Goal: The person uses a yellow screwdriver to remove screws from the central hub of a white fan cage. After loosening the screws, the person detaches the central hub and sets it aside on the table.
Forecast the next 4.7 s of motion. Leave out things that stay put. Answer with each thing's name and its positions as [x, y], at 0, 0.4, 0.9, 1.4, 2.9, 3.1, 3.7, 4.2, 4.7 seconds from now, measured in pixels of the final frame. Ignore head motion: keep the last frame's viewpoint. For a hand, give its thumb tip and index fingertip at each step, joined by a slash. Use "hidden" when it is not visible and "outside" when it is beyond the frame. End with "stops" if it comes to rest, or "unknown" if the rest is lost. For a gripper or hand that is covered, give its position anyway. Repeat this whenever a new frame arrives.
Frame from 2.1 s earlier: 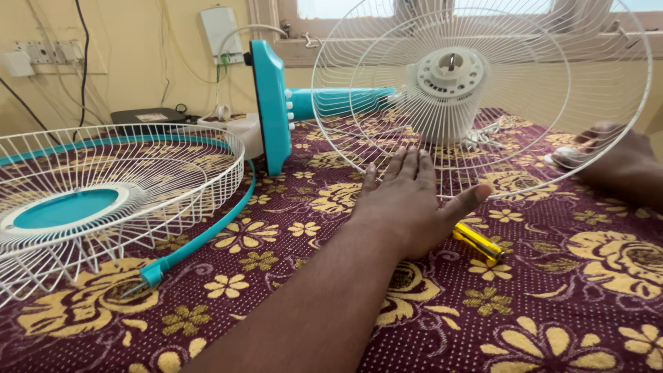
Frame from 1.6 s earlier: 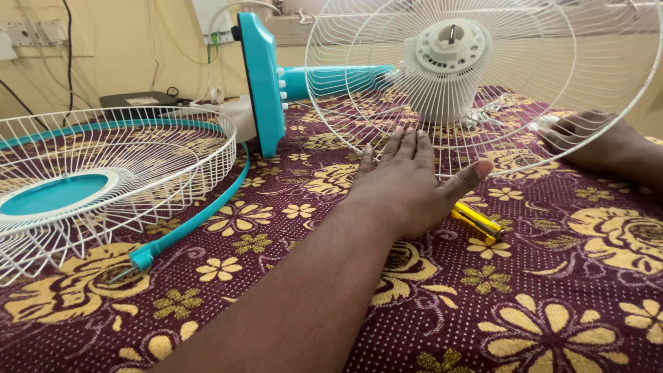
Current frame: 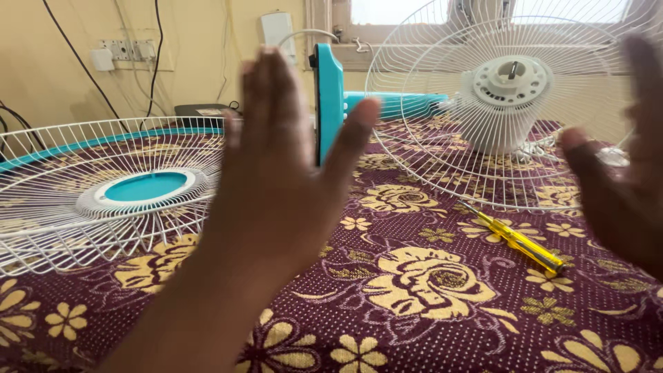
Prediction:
teal table fan body with rear grille: [500, 99] [500, 99] [500, 99] [505, 99] [482, 92] [481, 92] [473, 92] stops
left hand: [372, 128]/[275, 55] [249, 167]/[130, 78] [373, 161]/[289, 114] [380, 157]/[318, 140] [380, 152]/[331, 128] [381, 156]/[336, 124] [393, 181]/[330, 111] [133, 200]/outside [44, 231]/[31, 258]

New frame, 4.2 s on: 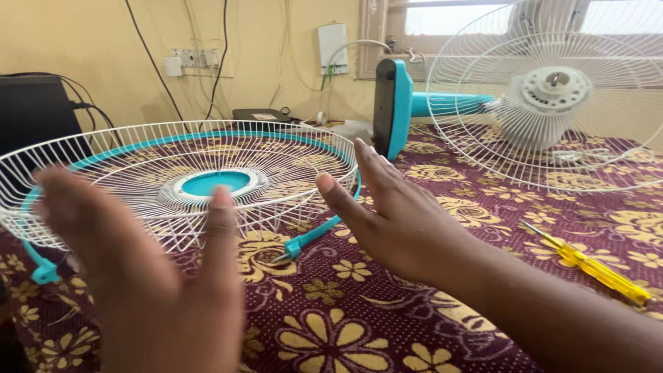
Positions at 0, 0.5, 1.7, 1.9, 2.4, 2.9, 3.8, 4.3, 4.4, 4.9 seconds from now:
white fan cage with teal hub: [215, 183] [215, 183] [254, 120] [308, 107] [447, 121] [482, 142] [520, 141] [534, 149] [534, 149] [529, 150]
yellow screwdriver: [588, 266] [588, 266] [588, 266] [588, 266] [588, 266] [588, 266] outside [627, 138] [640, 142] [636, 159]
small metal screw: hidden hidden hidden hidden [478, 143] [509, 168] [541, 166] [549, 170] stops
left hand: [222, 195]/[52, 171] [139, 218]/[125, 241] [180, 248]/[142, 230] [240, 228]/[216, 209] [377, 218]/[333, 184] [383, 244]/[348, 203] [417, 184]/[400, 159] [456, 169]/[449, 83] [476, 183]/[477, 130] [576, 226]/[530, 170]
right hand: [328, 184]/[367, 140] [283, 235]/[313, 166] [337, 257]/[360, 207] [393, 259]/[413, 202] [529, 294]/[566, 239] [645, 306]/outside outside [636, 144]/[638, 123] [637, 146]/[644, 130] [630, 140]/[645, 137]

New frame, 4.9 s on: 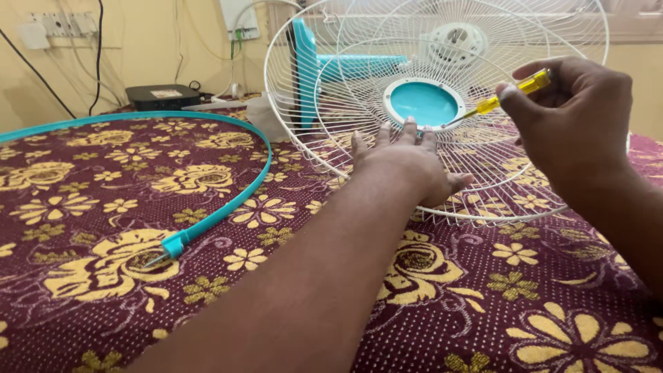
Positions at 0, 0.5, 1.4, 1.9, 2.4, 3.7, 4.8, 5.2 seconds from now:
white fan cage with teal hub: [424, 105] [424, 109] [424, 122] [426, 127] [424, 129] stops
yellow screwdriver: [499, 99] [514, 74] [531, 86] [497, 63] [493, 87] [481, 94] [473, 96] [471, 96]
small metal screw: [445, 128] [446, 131] [447, 143] [450, 146] [447, 149] stops
left hand: [469, 176]/[430, 126] [485, 188]/[438, 137] [483, 180]/[424, 122] [480, 189]/[424, 138] [476, 195]/[422, 142] [443, 211]/[412, 152] stops
right hand: [506, 87]/[519, 83] [532, 39]/[536, 56] [521, 84]/[529, 79] [488, 52]/[492, 66] [482, 78]/[510, 31] [469, 90]/[490, 46] [469, 79]/[482, 64] [471, 78]/[474, 66]

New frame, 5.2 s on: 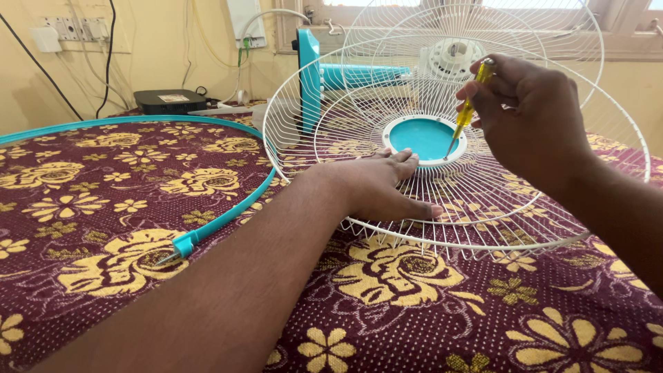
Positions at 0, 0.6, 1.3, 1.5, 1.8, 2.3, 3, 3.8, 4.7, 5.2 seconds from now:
right hand: [469, 90]/[472, 80] [464, 95]/[478, 64] [470, 93]/[480, 62] [471, 91]/[478, 60] [471, 88]/[473, 57] [460, 97]/[499, 56] [469, 94]/[478, 57] [465, 97]/[492, 64] [467, 96]/[473, 71] [472, 91]/[499, 60]

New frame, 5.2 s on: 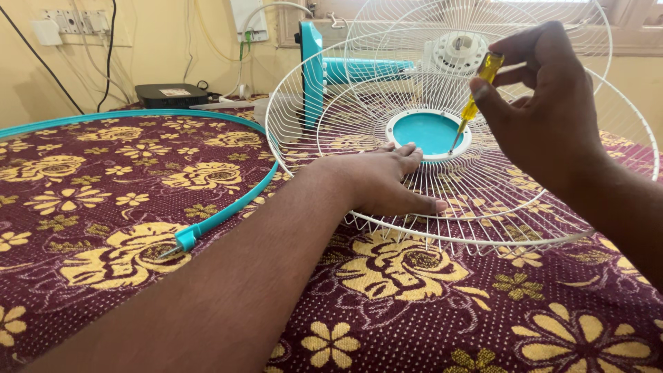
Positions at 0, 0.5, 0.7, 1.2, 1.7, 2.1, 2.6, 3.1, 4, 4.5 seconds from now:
yellow screwdriver: [477, 99] [477, 99] [477, 100] [478, 101] [478, 102] [479, 99] [483, 97] [478, 96] [491, 94] [494, 95]
left hand: [445, 209]/[414, 152] [445, 209]/[414, 151] [445, 210]/[413, 151] [446, 209]/[413, 151] [446, 211]/[413, 150] [444, 209]/[414, 149] [441, 185]/[416, 149] [453, 160]/[444, 156] [456, 157]/[449, 153] [452, 152]/[447, 156]
right hand: [479, 85]/[507, 52] [483, 82]/[499, 48] [466, 89]/[495, 54] [486, 80]/[497, 53] [470, 87]/[503, 52] [481, 83]/[501, 49] [483, 77]/[499, 44] [474, 87]/[485, 46] [500, 81]/[516, 38] [505, 78]/[522, 38]

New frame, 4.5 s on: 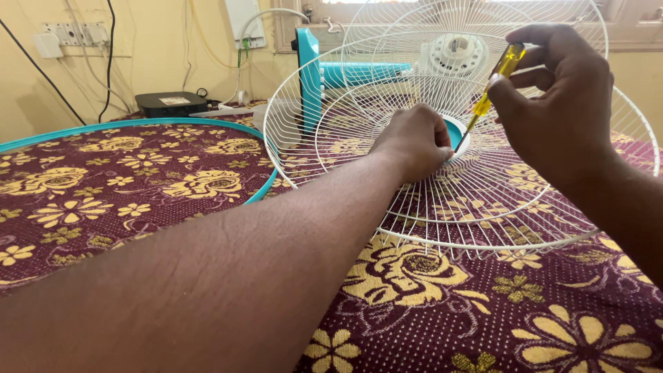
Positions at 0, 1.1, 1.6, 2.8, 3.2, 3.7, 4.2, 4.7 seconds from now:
yellow screwdriver: [489, 96] [482, 98] [479, 96] [480, 100] [480, 100] [481, 101] [484, 99] [502, 91]
small metal screw: [454, 152] [451, 153] [449, 152] [450, 152] [449, 152] [450, 151] [452, 149] [447, 134]
right hand: [500, 80]/[515, 39] [491, 86]/[505, 47] [485, 88]/[497, 48] [491, 82]/[500, 52] [483, 81]/[493, 54] [475, 84]/[485, 45] [486, 78]/[498, 39] [514, 67]/[530, 40]

